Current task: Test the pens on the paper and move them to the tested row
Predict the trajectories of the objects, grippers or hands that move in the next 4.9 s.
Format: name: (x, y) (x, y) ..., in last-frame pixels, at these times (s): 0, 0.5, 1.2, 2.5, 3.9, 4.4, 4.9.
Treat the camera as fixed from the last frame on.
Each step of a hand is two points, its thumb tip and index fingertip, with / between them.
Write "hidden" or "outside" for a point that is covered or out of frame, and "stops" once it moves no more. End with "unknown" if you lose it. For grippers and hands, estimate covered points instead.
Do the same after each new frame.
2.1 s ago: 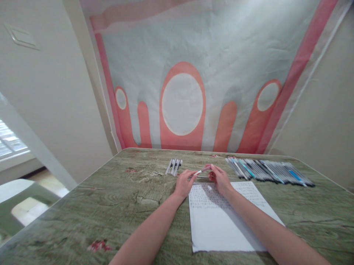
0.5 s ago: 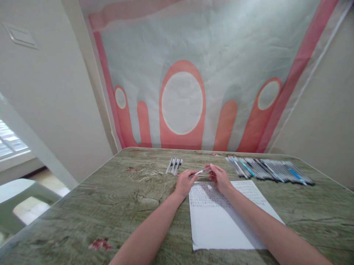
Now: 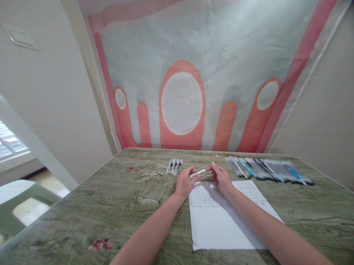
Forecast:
white pen with pink end: (200, 172) (201, 171) (202, 171) (207, 171) (238, 155) (280, 199) (283, 202)
left hand: (199, 178)/(196, 169) (197, 175)/(197, 174) (197, 175)/(197, 174) (199, 178)/(202, 174) (211, 204)/(212, 187) stops
right hand: (214, 165)/(209, 168) (217, 163)/(211, 165) (216, 164)/(211, 165) (218, 162)/(214, 166) (227, 156)/(223, 155) (262, 198)/(262, 199) (263, 202)/(268, 205)

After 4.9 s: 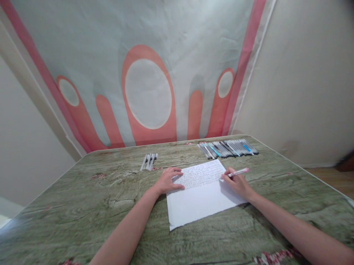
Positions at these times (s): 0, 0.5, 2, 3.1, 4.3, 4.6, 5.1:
white pen with pink end: (236, 174) (236, 174) (237, 174) (237, 174) (187, 174) (186, 176) (190, 173)
left hand: (183, 190)/(184, 175) (183, 190)/(184, 175) (183, 190)/(184, 175) (183, 190)/(184, 175) (187, 188)/(189, 176) (187, 188)/(189, 179) (189, 194)/(189, 176)
right hand: (223, 177)/(226, 179) (224, 177)/(226, 179) (225, 177)/(228, 179) (225, 176)/(228, 179) (185, 171)/(182, 165) (183, 171)/(182, 167) (187, 169)/(185, 164)

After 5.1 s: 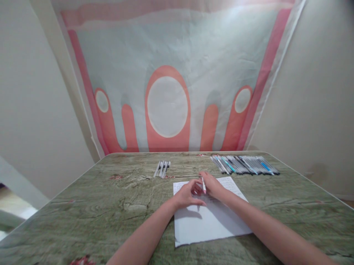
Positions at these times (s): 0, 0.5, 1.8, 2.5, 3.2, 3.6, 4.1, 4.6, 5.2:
white pen with pink end: (204, 185) (210, 166) (215, 165) stops
clear pen barrel: (167, 169) (167, 169) (167, 169) (168, 168) (169, 166) (169, 168) (172, 171) (171, 175) (170, 175)
left hand: (205, 207)/(204, 187) (206, 221)/(207, 203) (215, 233)/(217, 211) (168, 165)/(169, 164) (169, 168)/(169, 167) (168, 171)/(170, 170) (170, 175)/(171, 174) (172, 179)/(170, 179) (174, 171)/(174, 171)
right hand: (201, 180)/(199, 175) (210, 162)/(204, 160) (193, 165)/(186, 161) (194, 167)/(191, 167) (194, 167)/(191, 168) (194, 168)/(190, 168) (194, 168)/(190, 168) (194, 168)/(190, 169) (187, 170)/(185, 170)

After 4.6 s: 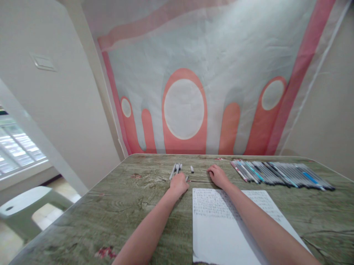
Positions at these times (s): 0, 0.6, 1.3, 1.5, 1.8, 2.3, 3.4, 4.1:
clear pen barrel: (187, 178) (185, 178) (189, 180) (183, 175) (169, 171) (175, 172) (185, 167) (187, 169)
thin black ink refill: hidden (202, 172) (191, 169) (195, 167) (198, 167) (194, 171) hidden hidden
left hand: (188, 182)/(186, 182) (190, 174)/(190, 174) (191, 172)/(192, 169) (180, 167)/(182, 166) (162, 168)/(164, 167) (164, 169)/(166, 168) (179, 168)/(183, 168) (180, 169)/(183, 169)
right hand: (212, 172)/(208, 173) (204, 174)/(202, 174) (197, 182)/(191, 179) (201, 173)/(197, 170) (208, 165)/(205, 166) (205, 169)/(202, 169) (198, 174)/(194, 171) (195, 180)/(193, 178)

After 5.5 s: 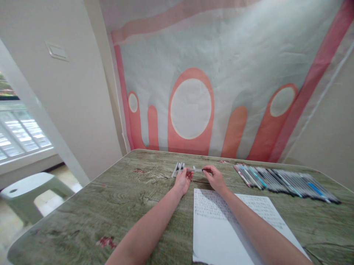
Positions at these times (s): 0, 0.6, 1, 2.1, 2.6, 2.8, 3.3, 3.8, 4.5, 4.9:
clear pen barrel: (192, 170) (196, 170) (196, 169) (197, 170) (197, 170) (198, 170) (198, 170) (198, 170) (200, 169) (201, 167)
right hand: (205, 171)/(203, 170) (206, 171)/(204, 171) (205, 171)/(204, 171) (207, 170)/(205, 173) (206, 170)/(205, 175) (207, 170)/(206, 175) (206, 170)/(206, 175) (207, 170)/(207, 176) (209, 167)/(208, 175) (209, 167)/(205, 168)

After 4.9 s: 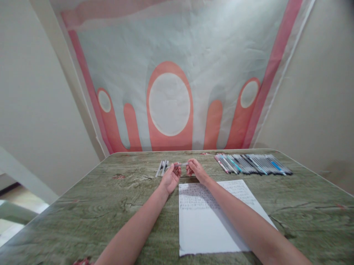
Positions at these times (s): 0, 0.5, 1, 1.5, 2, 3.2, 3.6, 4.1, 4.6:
clear pen barrel: (183, 164) (197, 158) (231, 174) (271, 200) (269, 202) (269, 202) (268, 202) (236, 188) (203, 168)
small black pen end plug: hidden (207, 160) (240, 175) (288, 197) (284, 199) (285, 200) (285, 200) (248, 189) (209, 170)
left hand: (174, 165)/(177, 164) (195, 185)/(196, 175) (203, 215)/(207, 188) (204, 215)/(207, 189) unknown
right hand: (190, 163)/(187, 164) (194, 156)/(190, 159) (224, 171)/(222, 174) (255, 199)/(258, 204) (253, 201)/(256, 206) (254, 201)/(257, 206) (254, 201)/(257, 206) (227, 186)/(226, 187) (199, 165)/(199, 166)

